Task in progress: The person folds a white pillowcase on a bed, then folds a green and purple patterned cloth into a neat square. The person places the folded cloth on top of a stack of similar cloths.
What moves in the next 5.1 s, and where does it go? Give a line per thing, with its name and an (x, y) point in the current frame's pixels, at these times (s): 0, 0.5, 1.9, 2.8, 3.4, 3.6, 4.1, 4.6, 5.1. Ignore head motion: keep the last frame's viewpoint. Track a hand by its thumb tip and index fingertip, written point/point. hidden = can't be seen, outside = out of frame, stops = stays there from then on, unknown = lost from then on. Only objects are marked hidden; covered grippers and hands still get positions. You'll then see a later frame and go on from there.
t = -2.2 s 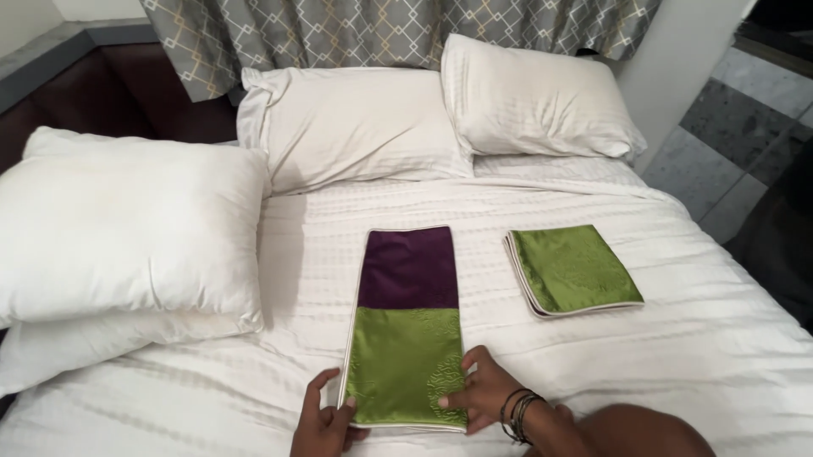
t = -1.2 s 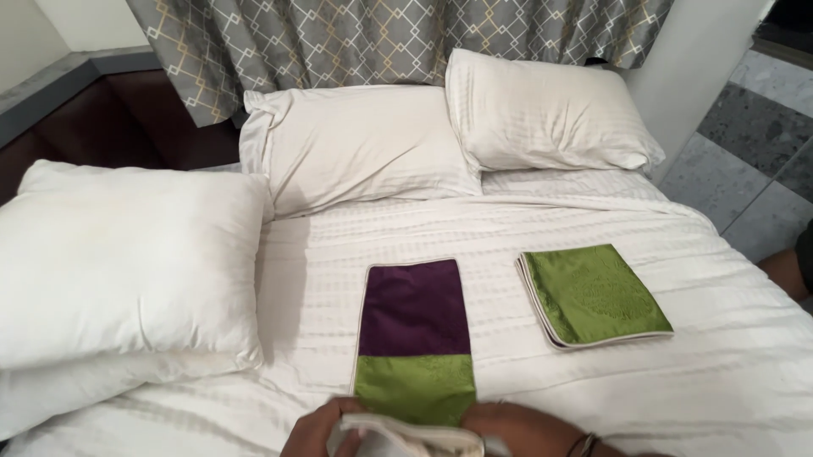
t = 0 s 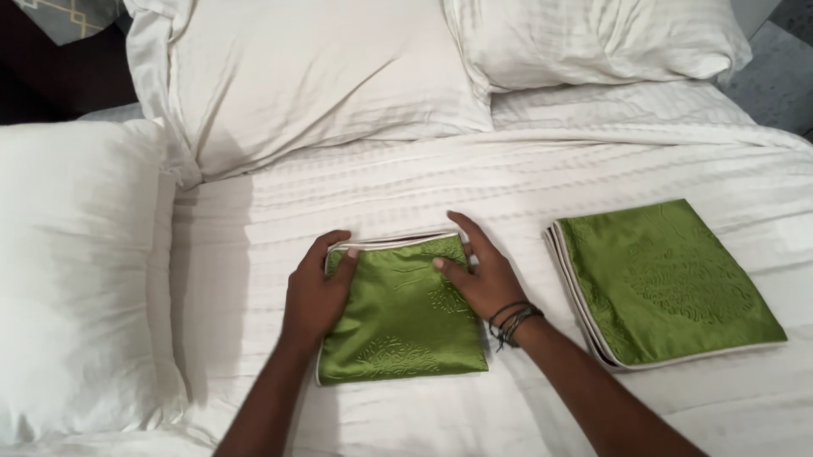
green and purple satin cloth: (400, 308) (406, 305) (403, 311) (404, 346) (406, 358) (406, 358) (406, 358) (406, 358) (403, 351)
left hand: (355, 250)/(348, 241) (358, 248)/(350, 246) (350, 367)/(330, 341) (347, 391)/(315, 370) (429, 344)/(438, 307) (416, 324)/(423, 281) (402, 328)/(390, 280) (296, 380)/(283, 339) (348, 321)/(338, 298)
right hand: (439, 257)/(451, 228) (450, 242)/(452, 232) (463, 354)/(479, 318) (480, 358)/(490, 341) (406, 409)/(452, 327) (402, 410)/(449, 327) (401, 412)/(447, 327) (419, 390)/(464, 318) (474, 356)/(492, 333)

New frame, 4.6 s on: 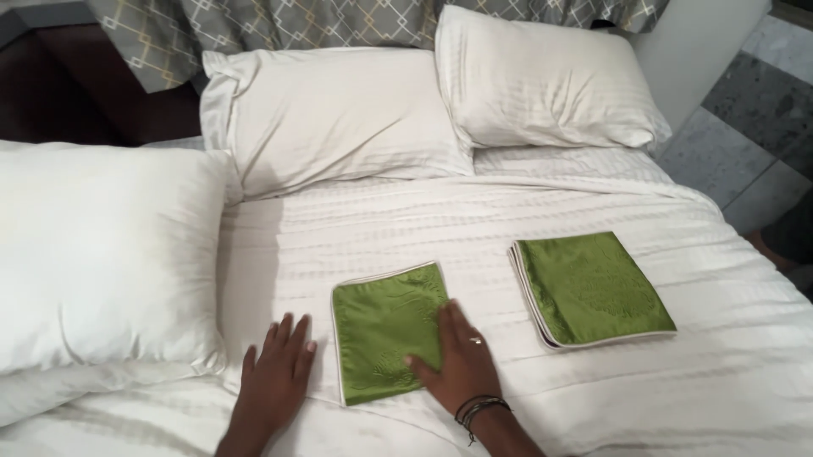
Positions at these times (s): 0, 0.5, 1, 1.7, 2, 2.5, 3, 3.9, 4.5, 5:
green and purple satin cloth: (393, 333) (398, 339) (399, 383) (399, 388) (399, 388) (399, 388) (399, 388) (394, 369) (378, 372) (403, 374)
left hand: (313, 345)/(304, 316) (356, 304)/(349, 289) (363, 386)/(348, 345) (390, 366)/(353, 330) (366, 375)/(325, 333) (387, 366)/(381, 328) (382, 364)/(350, 326) (317, 369)/(327, 360) (312, 401)/(321, 406) (363, 440)/(343, 422)
right hand: (411, 356)/(448, 303) (456, 343)/(472, 329) (422, 326)/(418, 298) (408, 364)/(419, 317) (418, 368)/(451, 316) (396, 363)/(392, 322) (399, 353)/(401, 311) (447, 354)/(451, 336) (423, 332)/(443, 303) (439, 307)/(450, 280)

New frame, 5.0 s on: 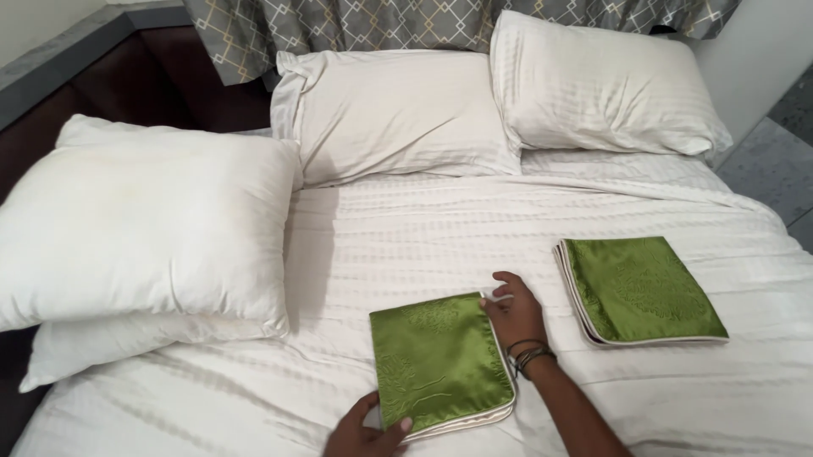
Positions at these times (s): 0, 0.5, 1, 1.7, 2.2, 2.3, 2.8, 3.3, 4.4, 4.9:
left hand: (402, 418)/(382, 401) (411, 346)/(415, 319) (415, 340)/(395, 313) (412, 347)/(388, 317) (394, 309)/(424, 302) (385, 308)/(420, 302) (353, 314)/(392, 313) (433, 336)/(423, 303) (395, 370)/(385, 382) (381, 353)/(372, 344)
right hand: (480, 301)/(492, 277) (424, 350)/(419, 302) (419, 345)/(420, 305) (453, 346)/(499, 296) (440, 316)/(428, 300) (443, 308)/(433, 299) (486, 289)/(463, 304) (441, 334)/(437, 293) (488, 360)/(502, 365) (470, 355)/(479, 349)

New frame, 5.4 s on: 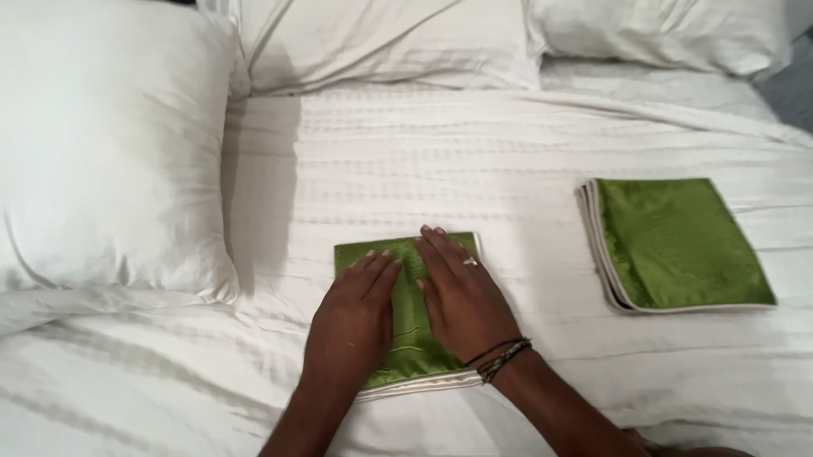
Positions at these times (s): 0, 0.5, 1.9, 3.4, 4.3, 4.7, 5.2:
left hand: (385, 294)/(393, 262) (399, 292)/(392, 252) (346, 271)/(327, 252) (397, 297)/(380, 250) (344, 274)/(330, 268) (353, 360)/(343, 325) (363, 349)/(349, 350)
right hand: (423, 281)/(419, 242) (405, 291)/(401, 247) (457, 283)/(475, 282) (402, 290)/(392, 247) (459, 334)/(495, 344) (464, 256)/(473, 244) (454, 244)/(457, 222)

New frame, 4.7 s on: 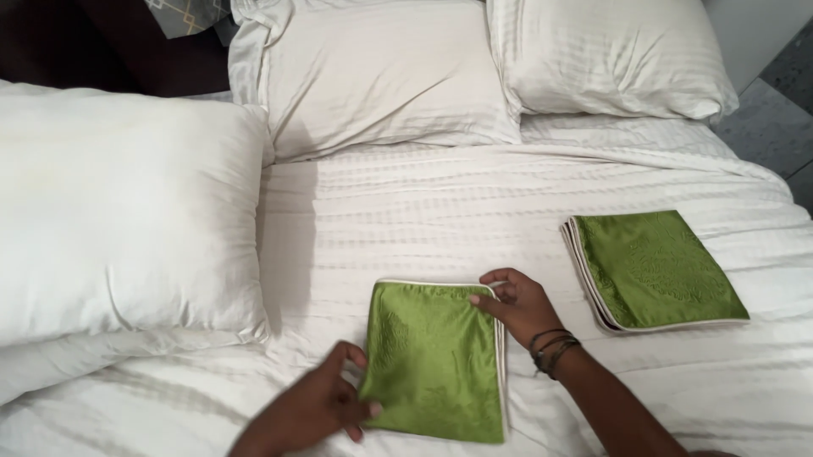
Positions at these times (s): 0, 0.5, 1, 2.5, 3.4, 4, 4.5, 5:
green and purple satin cloth: (434, 359) (433, 367) (431, 373) (431, 373) (431, 373) (434, 372) (431, 356) (452, 349)
left hand: (378, 405)/(366, 373) (386, 394)/(374, 396) (414, 344)/(398, 304) (397, 346)/(346, 297) (420, 363)/(367, 302) (383, 330)/(357, 295) (351, 359)/(360, 346) (398, 405)/(387, 432)
right hand: (473, 302)/(481, 290) (463, 291)/(464, 270) (443, 311)/(433, 285) (466, 324)/(478, 278) (441, 338)/(465, 284) (483, 394)/(522, 394) (495, 323)/(498, 288) (487, 286)/(497, 266)

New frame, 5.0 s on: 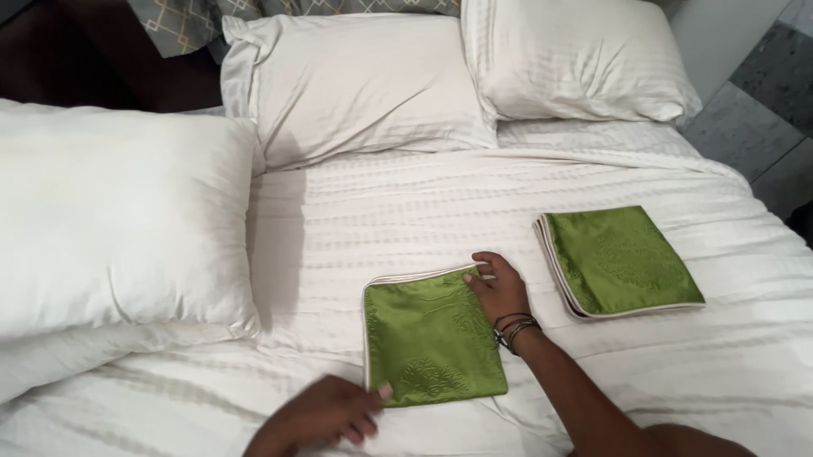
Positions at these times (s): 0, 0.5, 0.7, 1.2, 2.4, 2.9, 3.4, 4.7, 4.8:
green and purple satin cloth: (432, 336) (440, 344) (440, 344) (418, 338) (418, 335) (418, 335) (419, 335) (407, 350) (414, 350)
left hand: (381, 389)/(372, 416) (376, 354)/(369, 381) (380, 338)/(374, 342) (356, 320)/(351, 309) (394, 323)/(373, 281) (415, 320)/(387, 282) (378, 322)/(339, 288) unknown
right hand: (466, 278)/(476, 259) (470, 275)/(475, 261) (472, 276)/(475, 257) (450, 279)/(444, 253) (416, 336)/(427, 278) (412, 342)/(436, 269) (448, 314)/(485, 269) (453, 286)/(458, 257) (449, 291)/(442, 264)

